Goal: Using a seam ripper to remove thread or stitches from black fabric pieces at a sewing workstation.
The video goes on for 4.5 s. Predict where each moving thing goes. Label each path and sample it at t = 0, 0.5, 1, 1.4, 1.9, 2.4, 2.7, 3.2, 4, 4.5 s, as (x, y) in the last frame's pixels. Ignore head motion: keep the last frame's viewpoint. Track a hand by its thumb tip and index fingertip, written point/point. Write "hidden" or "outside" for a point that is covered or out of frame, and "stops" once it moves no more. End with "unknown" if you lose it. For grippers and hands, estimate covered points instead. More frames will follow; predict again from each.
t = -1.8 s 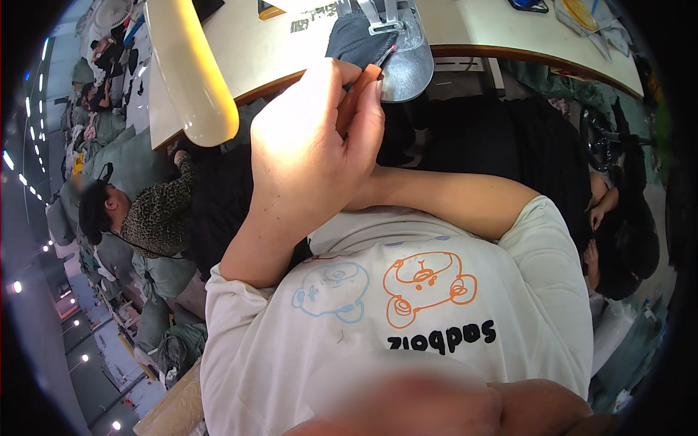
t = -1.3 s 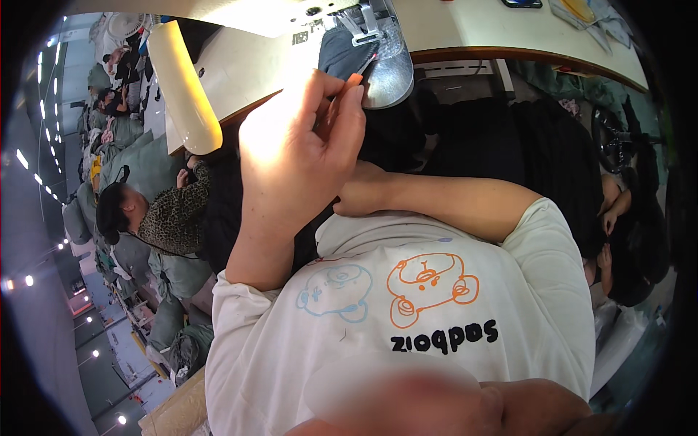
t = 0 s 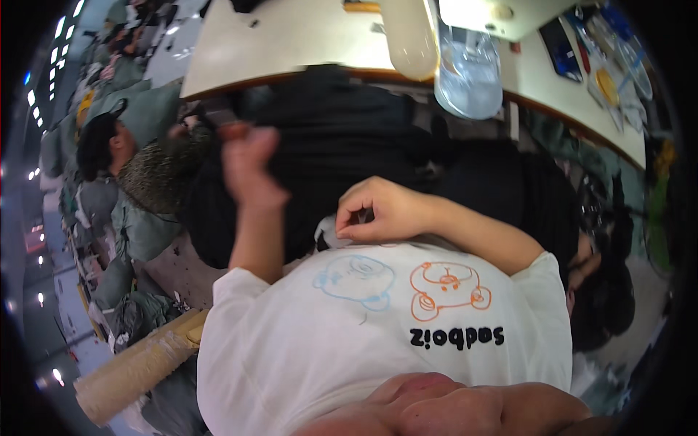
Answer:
orange-handled seam ripper: (233, 132) (127, 222) (84, 278) (95, 211) (140, 189) (194, 168) (293, 157) (412, 181) (422, 182) (362, 129)
black fabric garment: (322, 147) (258, 198) (245, 193) (265, 178) (247, 166) stops
black fabric garment: hidden hidden hidden (556, 235) (544, 231) (562, 234) (554, 206) (500, 206) (495, 199) (442, 154)
left hand: (245, 135)/(255, 125) (85, 319)/(79, 315) (78, 269)/(83, 268) (101, 205)/(99, 212) (267, 134)/(270, 118) (202, 160)/(199, 162) (319, 146)/(338, 134) (420, 190)/(430, 188) (447, 194)/(458, 172) (400, 126)/(396, 157)
right hand: (348, 236)/(350, 231) (376, 157)/(383, 136) (363, 209)/(356, 204) (539, 181)/(544, 176) (525, 218)/(526, 222) (595, 211)/(586, 212) (498, 230)/(484, 232) (544, 201)/(545, 194) (516, 188)/(514, 173) (439, 189)/(455, 163)

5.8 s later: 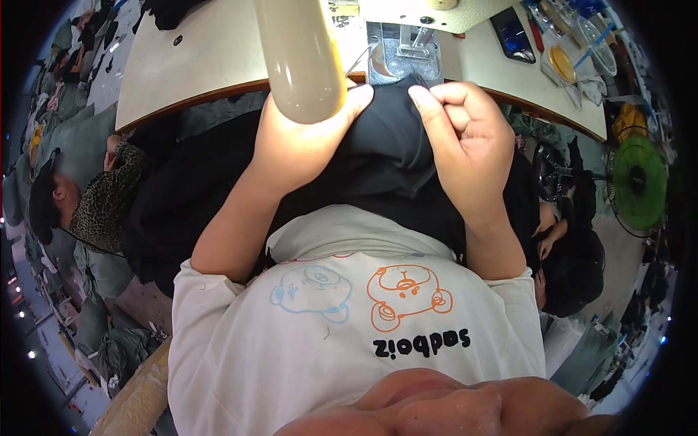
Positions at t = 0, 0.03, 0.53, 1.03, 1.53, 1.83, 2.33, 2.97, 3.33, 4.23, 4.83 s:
orange-handled seam ripper: (353, 68) (353, 71) (337, 69) (343, 55) (341, 48) (343, 47) (334, 165) (246, 171) (252, 226) (270, 236) (259, 215)
black fabric garment: (376, 158) (377, 158) (385, 156) (389, 145) (387, 147) (387, 146) (383, 161) (327, 171) (307, 169) (312, 173) (317, 174)
left hand: (364, 99)/(360, 104) (365, 92)/(360, 98) (359, 75)/(357, 83) (365, 65)/(361, 75) (369, 60)/(363, 68) (374, 57)/(371, 58) (363, 156)/(357, 145) (244, 178)/(253, 178) (252, 236)/(251, 227) (269, 241)/(265, 234) (251, 226)/(257, 208)
right hand: (416, 98)/(425, 109) (416, 94)/(428, 105) (420, 86)/(441, 85) (425, 82)/(440, 69) (426, 82)/(436, 73) (430, 82)/(442, 82) (396, 202)/(410, 199) (281, 255)/(287, 234) (275, 237)/(273, 236) (279, 244)/(283, 242) (278, 248)/(283, 243)

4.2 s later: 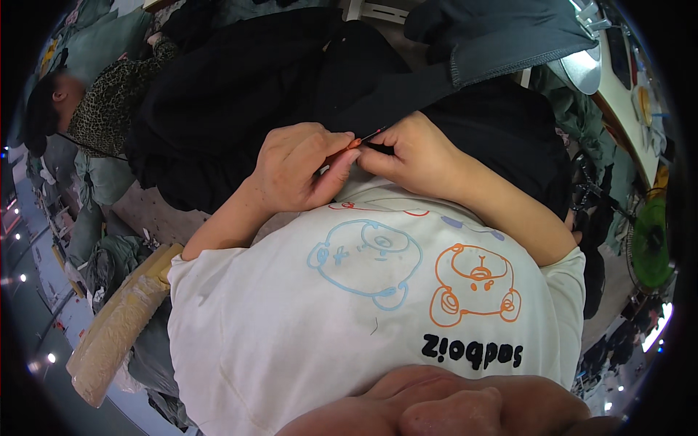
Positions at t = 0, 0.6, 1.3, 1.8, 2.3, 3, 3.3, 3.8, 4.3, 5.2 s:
orange-handled seam ripper: (354, 144) (377, 109) (375, 121) (438, 94) (483, 84) (461, 73) (474, 87) (490, 89) (518, 70) (583, 50)
black fabric garment: (425, 85) (428, 89) (426, 85) (454, 78) (463, 63) (439, 61) (442, 65) (450, 66) (467, 75) (477, 101)
left hand: (350, 150)/(350, 139) (357, 121)/(377, 98) (355, 131)/(383, 105) (410, 101)/(442, 80) (452, 90)/(488, 75) (441, 82)/(466, 61) (444, 95)/(483, 74) (456, 101)/(497, 82) (484, 85)/(522, 69) (565, 55)/(576, 48)
right hand: (359, 157)/(359, 156) (353, 162)/(358, 157) (353, 156)/(363, 158) (343, 149)/(344, 143) (345, 146)/(344, 142) (346, 160)/(357, 156) (341, 147)/(342, 138) (348, 143)/(341, 138) (346, 146)/(338, 141) (348, 158)/(350, 149)

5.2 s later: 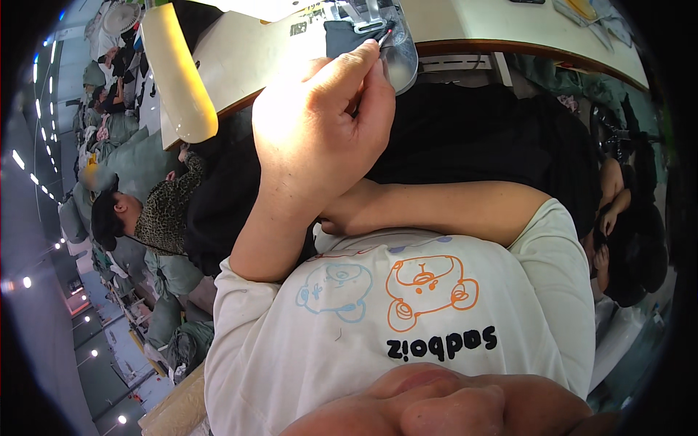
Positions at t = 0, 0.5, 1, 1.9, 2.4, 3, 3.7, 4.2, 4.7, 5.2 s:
orange-handled seam ripper: (381, 43) (382, 40) (409, 116) (282, 129) (353, 146) (313, 123) (366, 179) (368, 176) stops
black fabric garment: (420, 131) (416, 130) (438, 136) (366, 134) (368, 183) (389, 162) (394, 169) stops
left hand: (366, 69)/(372, 51) (380, 62)/(380, 53) (415, 131)/(417, 104) (291, 135)/(314, 132) (348, 158)/(361, 153) (307, 152)/(329, 122) (359, 187)/(375, 140) (361, 183)/(378, 139) (370, 186)/(384, 146) (368, 184)/(379, 139)
right hand: (325, 226)/(330, 218) (328, 229)/(335, 220) (320, 173)/(326, 147) (347, 102)/(363, 91) (373, 245)/(389, 226) (398, 144)/(383, 144) (424, 117)/(404, 136) (436, 118)/(406, 126) (399, 140)/(394, 130) (405, 131)/(396, 138)

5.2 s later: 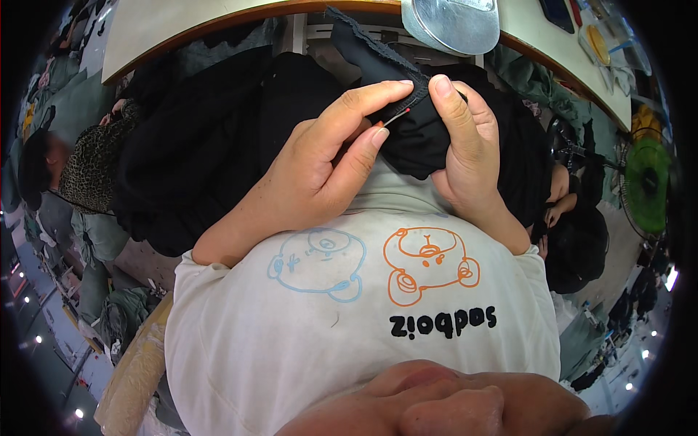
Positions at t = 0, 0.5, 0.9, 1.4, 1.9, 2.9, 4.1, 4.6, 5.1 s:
orange-handled seam ripper: (382, 124) (380, 120) (378, 117) (365, 109) (387, 146) (393, 123) (359, 34) outside outside
black fabric garment: (414, 129) (412, 127) (405, 130) (411, 128) (423, 125) (422, 108) (427, 99) (430, 73) (432, 65)
left hand: (377, 134)/(400, 86) (378, 132)/(394, 86) (371, 128)/(381, 88) (342, 100)/(358, 82) (379, 151)/(409, 98) (383, 132)/(406, 92) (406, 59)/(399, 57) (414, 25)/(382, 8) (468, 7)/outside
right hand: (435, 85)/(420, 91) (427, 84)/(407, 91) (417, 94)/(396, 95) (388, 141)/(379, 120) (435, 139)/(433, 125) (422, 126)/(414, 117) (479, 69)/(485, 52) outside outside

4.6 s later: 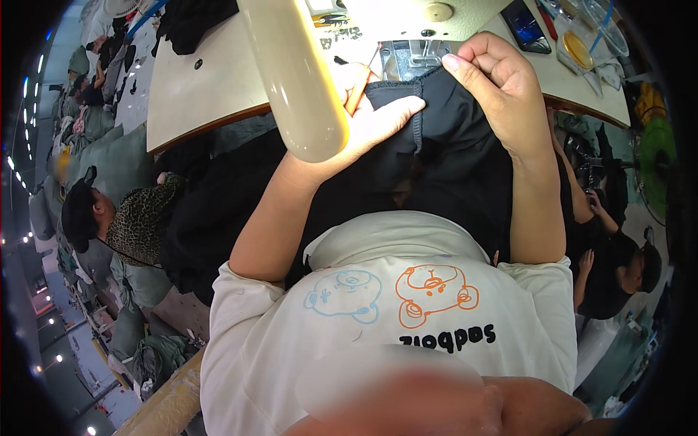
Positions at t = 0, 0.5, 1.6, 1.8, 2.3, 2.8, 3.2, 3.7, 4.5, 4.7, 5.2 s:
orange-handled seam ripper: (358, 92) (369, 58) (365, 136) (345, 132) (333, 117) (316, 120) (312, 120) (314, 235) (297, 251) (308, 244) (325, 224)
black fabric garment: (420, 153) (423, 142) (420, 159) (402, 171) (396, 154) (379, 152) (373, 154) (364, 167) (332, 189) (346, 179) (363, 169)
left hand: (402, 110)/(373, 102) (441, 83)/(383, 75) (397, 144)/(394, 141) (363, 128)/(383, 141) (354, 115)/(363, 122) (343, 111)/(347, 118) (339, 116)/(346, 114) (307, 244)/(308, 229) (296, 256)/(293, 250) (306, 247)/(303, 242) (321, 229)/(318, 226)
right hand: (447, 62)/(456, 65) (459, 36)/(457, 19) (426, 162)/(430, 154) (410, 197)/(416, 182) (376, 214)/(379, 203) (359, 201)/(364, 190) (346, 214)/(354, 214) (321, 240)/(320, 238) (304, 252)/(308, 249) (315, 245)/(318, 242) (328, 239)/(330, 236)

